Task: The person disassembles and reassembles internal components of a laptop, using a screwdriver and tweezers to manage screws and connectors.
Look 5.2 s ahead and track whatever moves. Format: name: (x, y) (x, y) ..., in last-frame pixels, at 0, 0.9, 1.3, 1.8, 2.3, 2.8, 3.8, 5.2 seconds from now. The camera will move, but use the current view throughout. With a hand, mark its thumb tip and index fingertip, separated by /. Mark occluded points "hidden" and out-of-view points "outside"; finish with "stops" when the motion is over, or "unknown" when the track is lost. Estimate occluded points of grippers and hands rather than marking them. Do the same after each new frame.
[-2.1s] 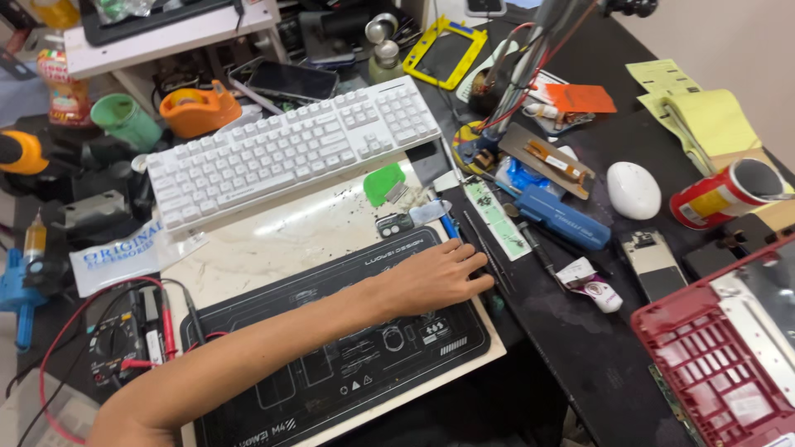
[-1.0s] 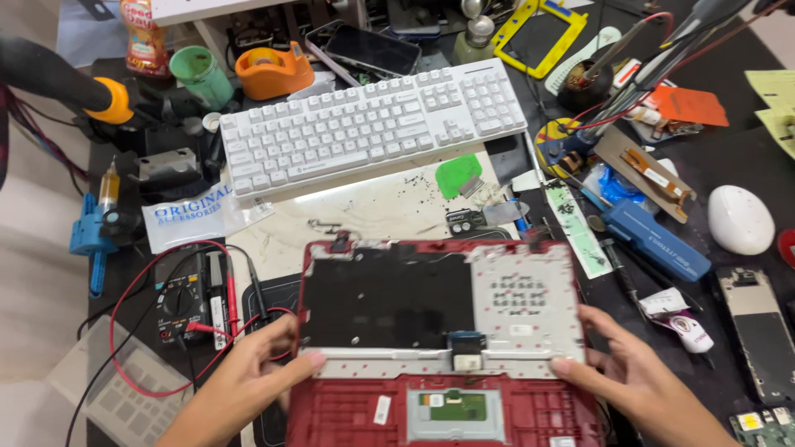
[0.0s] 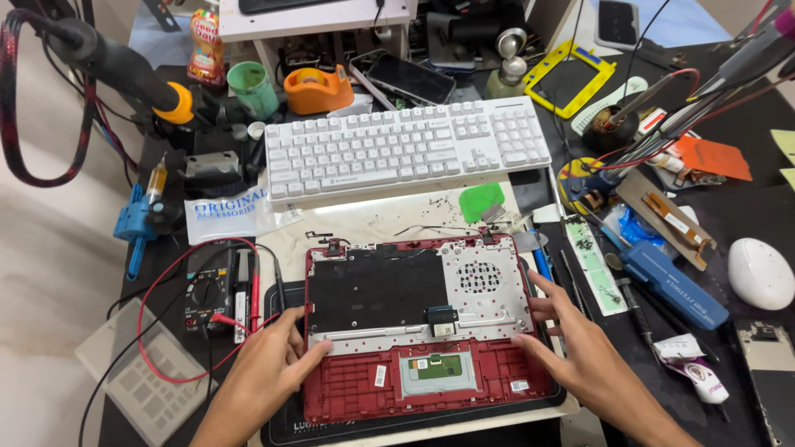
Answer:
left hand: (330, 343)/(310, 311) (305, 331)/(297, 314) (297, 328)/(291, 320) (306, 267)/(308, 252) (331, 249)/(357, 243) (346, 238)/(342, 234) (351, 247)/(340, 235) (461, 239)/(461, 235)
right hand: (513, 336)/(531, 269) (508, 383)/(506, 308) (454, 446)/(436, 388) (461, 430)/(438, 395) (465, 421)/(435, 403) (473, 436)/(441, 408) (475, 429)/(451, 393) (480, 428)/(448, 399)

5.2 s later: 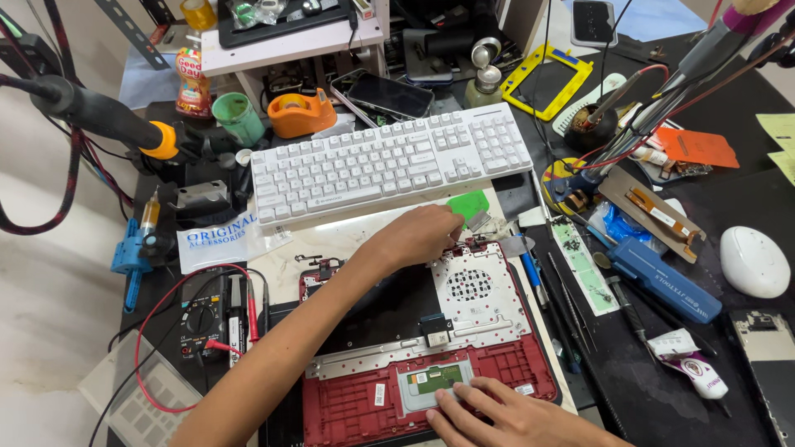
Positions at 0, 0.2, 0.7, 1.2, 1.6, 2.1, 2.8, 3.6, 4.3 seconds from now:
red laptop with exposed internals: (422, 345) (424, 354) (422, 345) (421, 338) (418, 313) (414, 337) (413, 330) (418, 330) (411, 333)
thin black antenna wire: hidden hidden hidden hidden hidden hidden hidden (436, 237) (452, 216)
left hand: (448, 246)/(447, 242) (450, 242)/(448, 240) (454, 233)/(450, 234) (450, 241)/(449, 240) (434, 242)/(442, 237) (429, 237)/(443, 237) (418, 234)/(441, 229) (429, 238)/(434, 239) (448, 203)/(452, 197)
right hand: (473, 438)/(438, 411) (472, 446)/(435, 421) (466, 446)/(432, 411) (463, 437)/(431, 403) (462, 395)/(428, 357) (454, 436)/(421, 403) (461, 431)/(426, 392) (462, 423)/(434, 390) (460, 424)/(433, 388)

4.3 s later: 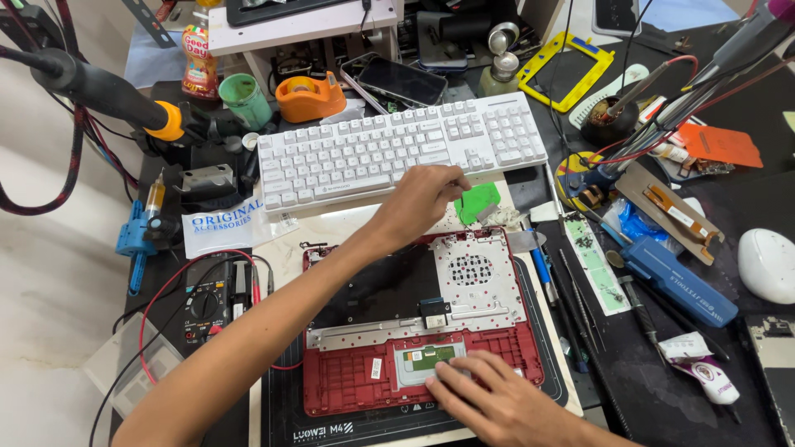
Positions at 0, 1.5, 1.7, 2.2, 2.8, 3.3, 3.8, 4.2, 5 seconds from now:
thin black antenna wire: (462, 206) (436, 184) (431, 192) (420, 205) (412, 205) (409, 221) (413, 232) (417, 235) (432, 230)
left hand: (459, 193)/(463, 187) (462, 229)/(465, 229) (448, 229)/(456, 231) (454, 222)/(464, 214) (458, 228)/(469, 220) (470, 233)/(459, 233) (465, 234)/(472, 227) (475, 236)/(478, 235) (434, 233)/(424, 229)
right hand: (463, 416)/(437, 380) (444, 407)/(443, 384) (442, 403)/(442, 384) (457, 403)/(437, 371) (453, 401)/(446, 380) (460, 411)/(447, 383) (460, 412)/(448, 385) (461, 414)/(448, 383) (467, 414)/(444, 381)

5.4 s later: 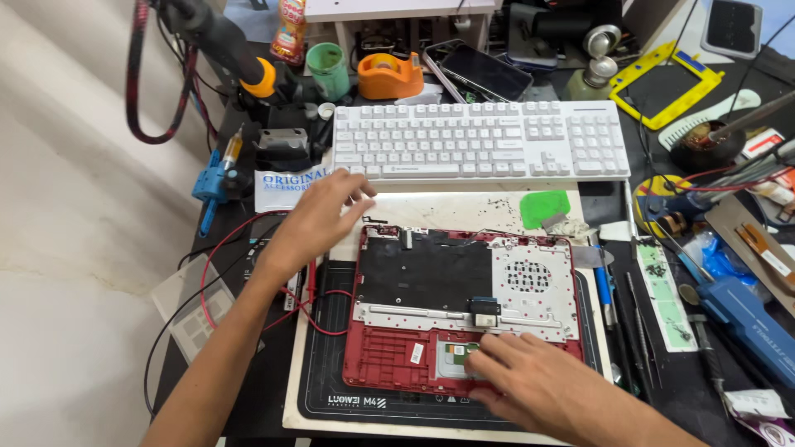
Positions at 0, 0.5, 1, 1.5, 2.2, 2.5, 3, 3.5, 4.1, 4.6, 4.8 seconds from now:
left hand: (372, 203)/(368, 196) (367, 255)/(360, 212) (371, 253)/(369, 216) (371, 255)/(367, 233) (363, 266)/(370, 242) (359, 244)/(362, 224) (362, 240)/(364, 228) (362, 240)/(362, 231) (362, 240)/(362, 228) (367, 238)/(370, 223) (431, 265)/(422, 230)
right hand: (478, 399)/(478, 368) (417, 316)/(419, 260) (410, 323)/(419, 247) (411, 320)/(422, 245) (409, 318)/(419, 245) (408, 318)/(417, 249) (408, 324)/(415, 253) (410, 313)/(422, 247) (409, 314)/(422, 247) (487, 287)/(488, 232) (580, 231)/(579, 191)

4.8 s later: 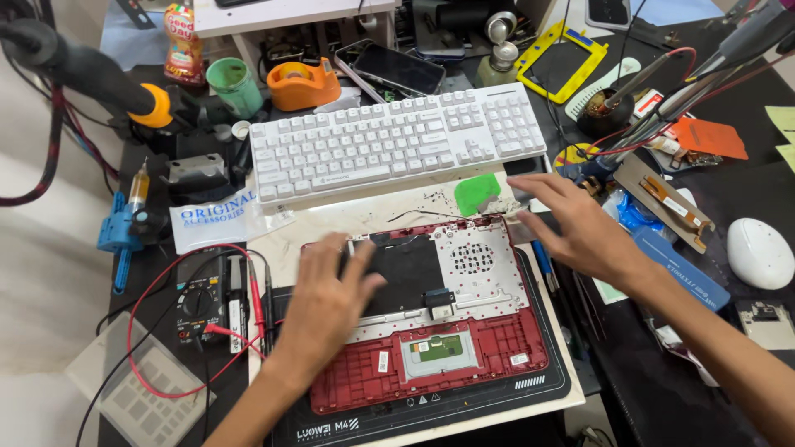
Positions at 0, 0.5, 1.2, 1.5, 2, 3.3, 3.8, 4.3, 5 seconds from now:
dark blue precision screwdriver: (562, 301) (562, 301) (562, 301) (562, 301) (562, 301) (562, 301) (562, 301) (560, 276) (739, 257)
left hand: (379, 282)/(365, 247) (499, 405)/(515, 350) (494, 392)/(510, 346) (496, 393)/(509, 345) (494, 392)/(508, 345) (573, 312)/(579, 297) (523, 249)/(551, 247) (528, 245)/(550, 235) (536, 251)/(552, 238)
right hand: (514, 221)/(507, 183) (507, 251)/(494, 210) (506, 259)/(492, 211) (506, 262)/(492, 219) (512, 265)/(495, 226) (692, 278)/(694, 274) (643, 276)/(638, 270) (559, 303)/(578, 292) (730, 254)/(736, 241)

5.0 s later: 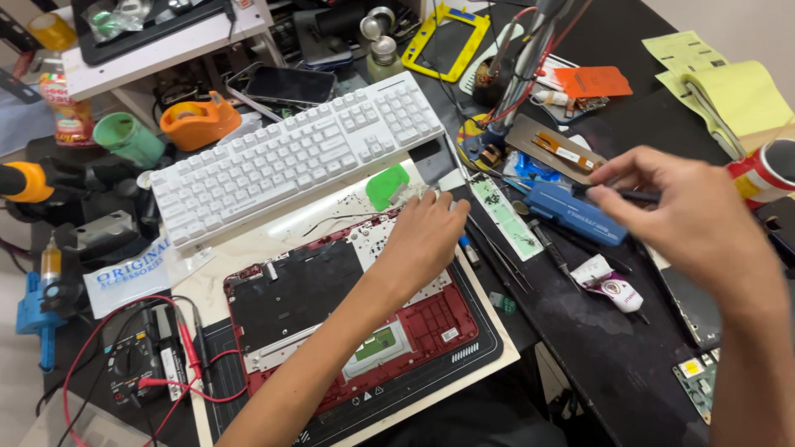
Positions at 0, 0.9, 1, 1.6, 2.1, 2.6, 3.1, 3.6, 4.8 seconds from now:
dark blue precision screwdriver: (602, 194) (656, 153) (646, 144) (534, 124) (465, 145) (466, 142) (464, 144) (467, 147) (386, 173)
tiny screw: hidden hidden hidden hidden (393, 217) (389, 212) (386, 212) (384, 215) (376, 220)
left hand: (445, 229)/(457, 213) (496, 230)/(494, 229) (494, 233)/(502, 221) (403, 217)/(401, 207) (380, 215)/(382, 202) (380, 218)/(383, 206) (378, 219)/(381, 208) (380, 220)/(380, 207) (372, 199)/(380, 186)
right hand: (589, 194)/(597, 180) (641, 158)/(645, 147) (633, 150)/(638, 139) (539, 132)/(538, 110) (484, 135)/(481, 119) (486, 130)/(485, 111) (483, 131)/(483, 115) (481, 131)/(486, 121) (405, 167)/(411, 123)

